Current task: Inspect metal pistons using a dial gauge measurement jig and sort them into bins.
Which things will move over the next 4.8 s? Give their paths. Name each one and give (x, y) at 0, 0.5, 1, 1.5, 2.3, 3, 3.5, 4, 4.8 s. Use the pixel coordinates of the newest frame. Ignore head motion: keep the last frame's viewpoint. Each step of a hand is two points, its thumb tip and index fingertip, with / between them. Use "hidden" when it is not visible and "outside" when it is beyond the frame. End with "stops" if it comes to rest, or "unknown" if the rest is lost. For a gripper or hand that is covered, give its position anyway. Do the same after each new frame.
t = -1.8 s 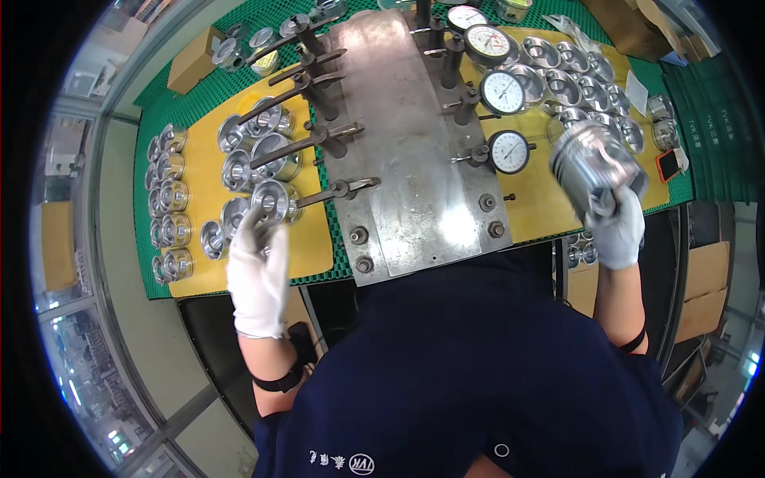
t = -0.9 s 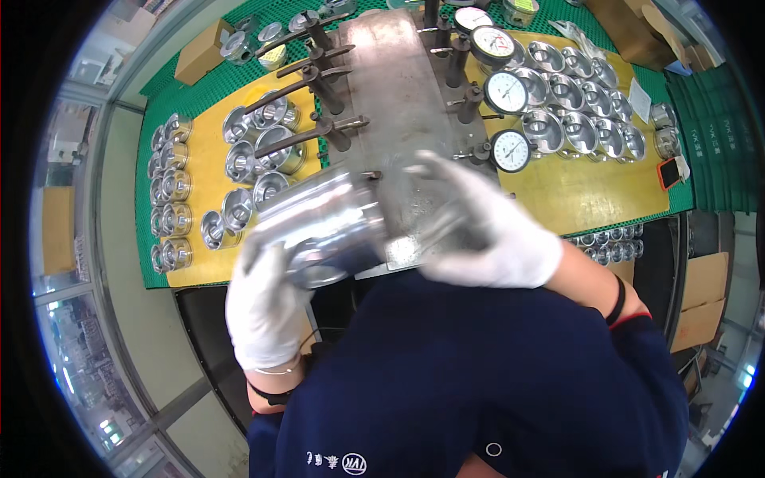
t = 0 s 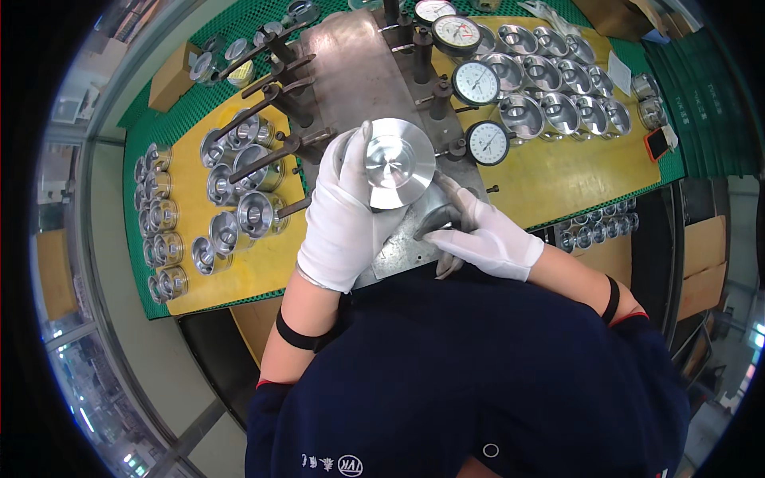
shiny metal piston: (393, 164) (392, 161) (519, 210) (617, 165) (627, 157) stops
shiny metal piston: (259, 214) (259, 214) (256, 211) (254, 209) (362, 224) (395, 173) (391, 161) (405, 190) (596, 159)
left hand: (408, 198)/(368, 122) (403, 195)/(365, 120) (334, 242)/(327, 178) (271, 219)/(255, 205) (329, 267)/(326, 235) (408, 208)/(378, 129) (406, 197)/(371, 119) (392, 211)/(375, 149) (237, 221)/(222, 218)
right hand: (432, 238)/(437, 177) (429, 235)/(433, 175) (546, 209)/(525, 178) (622, 163)/(617, 162) (388, 283)/(376, 142) (432, 244)/(433, 181) (427, 234)/(432, 175) (436, 237)/(435, 166) (603, 166)/(605, 162)

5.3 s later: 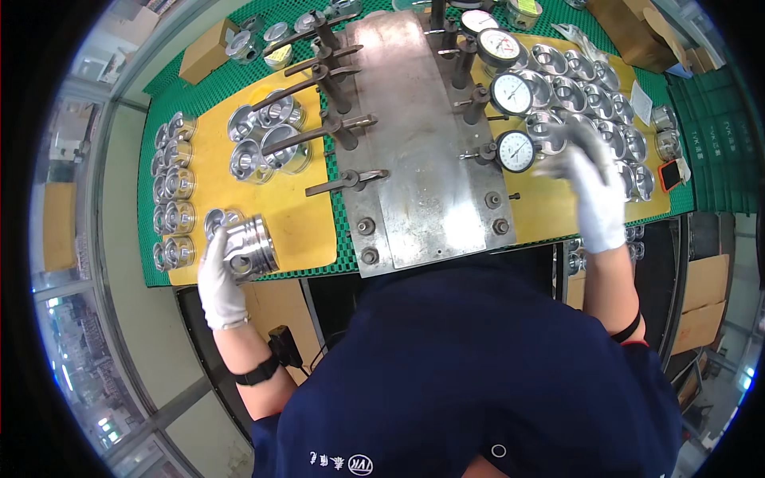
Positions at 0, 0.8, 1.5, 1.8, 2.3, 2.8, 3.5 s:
shiny metal piston: (247, 247) (421, 186) (426, 154) (451, 196) (590, 191) (592, 184) (592, 184)
shiny metal piston: (221, 225) (221, 225) (221, 225) (221, 225) (224, 225) (238, 245) (429, 198)
left hand: (222, 231)/(231, 223) (420, 227)/(408, 148) (433, 191)/(408, 111) (422, 210)/(428, 158) (235, 226)/(217, 221) (224, 223)/(230, 226) (388, 243)/(378, 186)
right hand: (568, 156)/(565, 123) (449, 226)/(453, 144) (451, 231)/(458, 180) (467, 243)/(476, 173) (600, 191)/(594, 188) (598, 189)/(614, 172) (436, 234)/(424, 153)

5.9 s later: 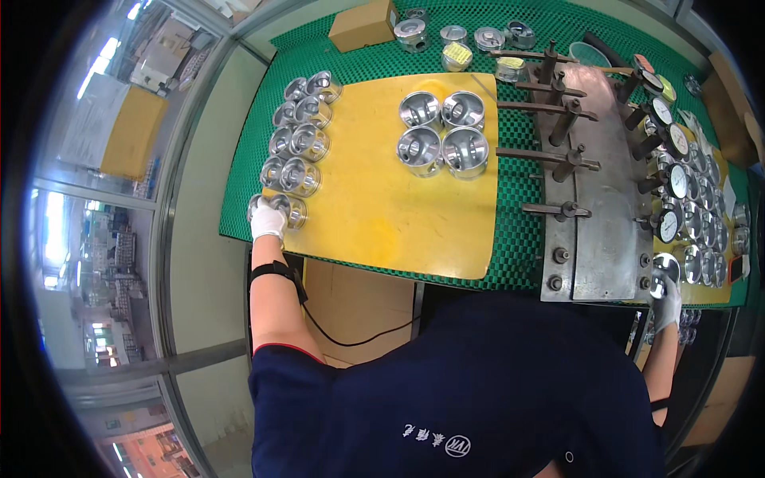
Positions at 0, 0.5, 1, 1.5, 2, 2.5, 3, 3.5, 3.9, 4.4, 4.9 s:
bunch of four metal pistons: (283, 195) (284, 193) (306, 193) (428, 226) (454, 214) stops
bunch of six metal pistons: (300, 115) (300, 115) (300, 115) (300, 115) (300, 115) (309, 120) (304, 129) (333, 169) (368, 187) (378, 192) (378, 192)
left hand: (281, 207)/(265, 196) (279, 208)/(268, 172) (311, 208)/(303, 176) (445, 249)/(437, 221) (301, 119)/(292, 108) (310, 110)/(311, 95) (309, 122)/(305, 106) (342, 161)/(336, 142) (379, 183)/(370, 162) (369, 249)/(356, 215) (496, 377)/(483, 341)
right hand: (657, 291)/(661, 278) (673, 280)/(673, 276) (684, 304)/(682, 302) (688, 300)/(687, 297) (676, 345)/(677, 343) (645, 405)/(645, 406) (652, 378)/(654, 377) (675, 336)/(676, 333) (681, 317)/(685, 309) (658, 266)/(678, 224) (655, 241)/(656, 220)

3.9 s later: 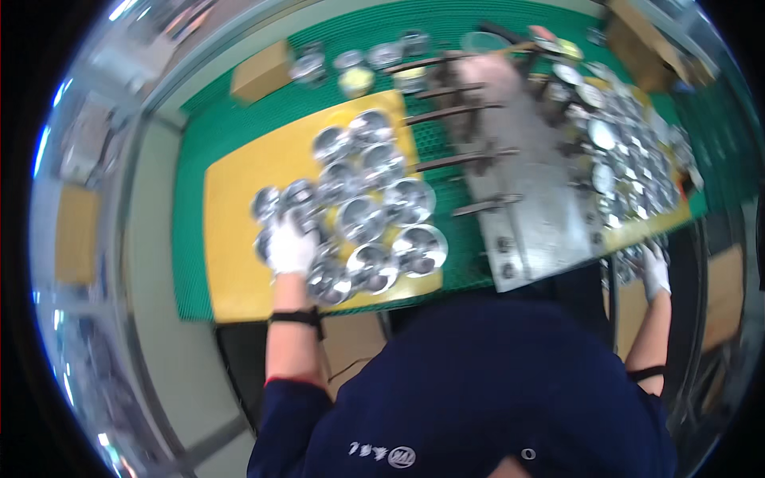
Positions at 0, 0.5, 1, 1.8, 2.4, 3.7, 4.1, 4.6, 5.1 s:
bunch of four metal pistons: hidden (612, 179) (599, 177) (683, 274) (617, 433) (631, 364) (627, 360) (653, 346) (653, 346)
bunch of four metal pistons: hidden (566, 106) (566, 106) (558, 108) (504, 91) (646, 304) (639, 294) (639, 294) (646, 286)
left hand: (307, 231)/(293, 213) (319, 299)/(295, 271) (485, 373)/(457, 346) (600, 130)/(584, 104) (547, 106)/(530, 88) (664, 304)/(653, 301) (642, 304)/(646, 300) (639, 291)/(646, 287) (648, 273)/(652, 272)
right hand: (641, 244)/(642, 234) (600, 210)/(606, 165) (589, 189)/(584, 170) (684, 294)/(685, 265) (620, 434)/(622, 435) (625, 362)/(630, 359) (621, 359)/(627, 360) (639, 315)/(646, 305) (649, 302)/(649, 301)

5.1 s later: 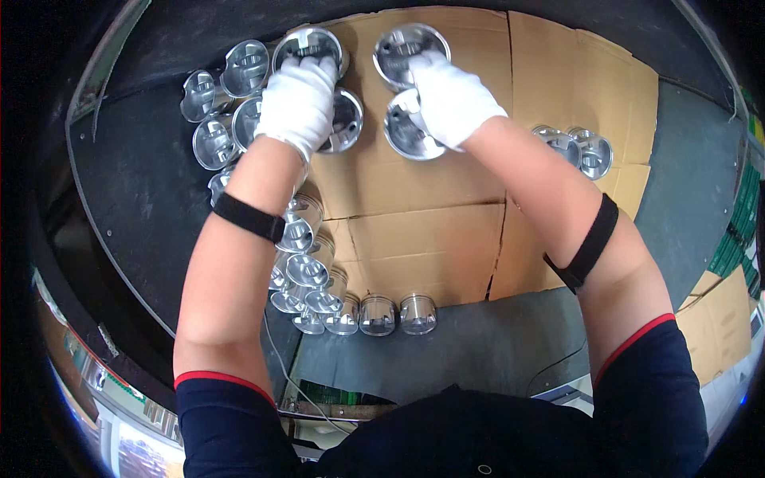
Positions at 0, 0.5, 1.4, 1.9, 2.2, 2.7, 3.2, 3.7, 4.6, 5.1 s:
shiny metal piston: (199, 443) (199, 443) (199, 443) (199, 443) (199, 443) (199, 443) (199, 443) (199, 443) (202, 405) hidden
shiny metal piston: (226, 454) (226, 454) (226, 454) (226, 454) (226, 454) (226, 454) (226, 454) (226, 454) (239, 438) hidden
bunch of four metal pistons: (570, 155) (570, 155) (551, 189) (396, 196) (367, 189) (375, 186) (371, 192) stops
bunch of four metal pistons: (365, 91) (358, 68) stops
bunch of four metal pistons: (202, 446) (202, 446) (202, 446) (202, 446) (202, 446) (202, 446) (202, 446) (202, 446) (206, 428) (235, 471)
bunch of four metal pistons: (174, 430) (174, 430) (174, 430) (174, 430) (174, 430) (174, 430) (174, 430) (174, 430) (178, 407) (185, 404)
left hand: (321, 94)/(321, 67) (312, 73)/(325, 43) (522, 206)/(528, 179) (353, 201)/(350, 167) (348, 204)/(351, 171) (357, 237)/(360, 209) (341, 412)/(322, 394) (197, 446)/(187, 445) (178, 404)/(165, 395) (189, 404)/(170, 394)
right hand: (416, 97)/(419, 81) (402, 66)/(402, 46) (571, 185)/(583, 161) (454, 200)/(456, 182) (410, 189)/(412, 177) (431, 211)/(439, 200) (429, 210)/(430, 190) (419, 336)/(414, 299) (219, 438)/(213, 427) outside/(240, 466)

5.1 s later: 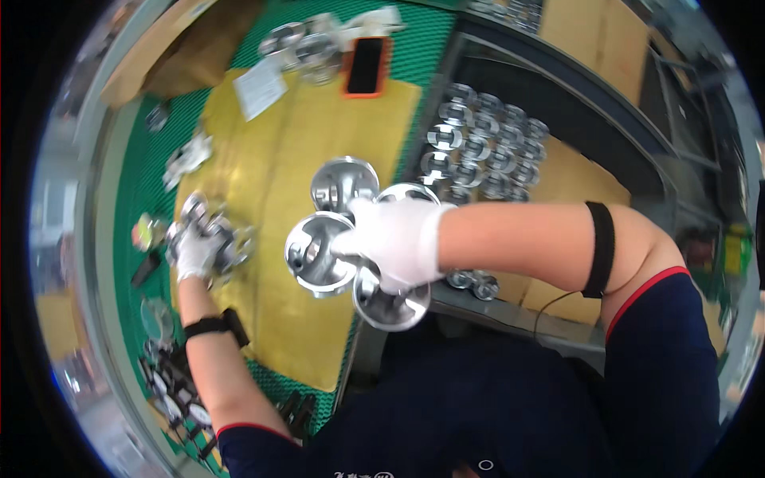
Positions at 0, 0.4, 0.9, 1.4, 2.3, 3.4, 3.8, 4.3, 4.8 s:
bunch of four metal pistons: (365, 239) (582, 266) (580, 262) (573, 257) (573, 253) (573, 256) (567, 260) (559, 167) (552, 155)
bunch of four metal pistons: (208, 239) (311, 264) (548, 253) (535, 248) (492, 236) (504, 224) stops
left hand: (220, 240)/(196, 219) (304, 285)/(275, 244) (545, 274)/(541, 252) (528, 269)/(533, 246) (465, 236)/(468, 223) (566, 263)/(571, 252) (556, 252)/(559, 243) (542, 154)/(546, 146) (539, 154)/(545, 143)
right hand: (387, 280)/(351, 257) (578, 286)/(580, 257) (573, 273)/(578, 257) (564, 271)/(569, 256) (509, 253)/(508, 247) (577, 274)/(581, 263) (575, 279)/(581, 271) (573, 183)/(572, 176) (564, 167)/(565, 157)

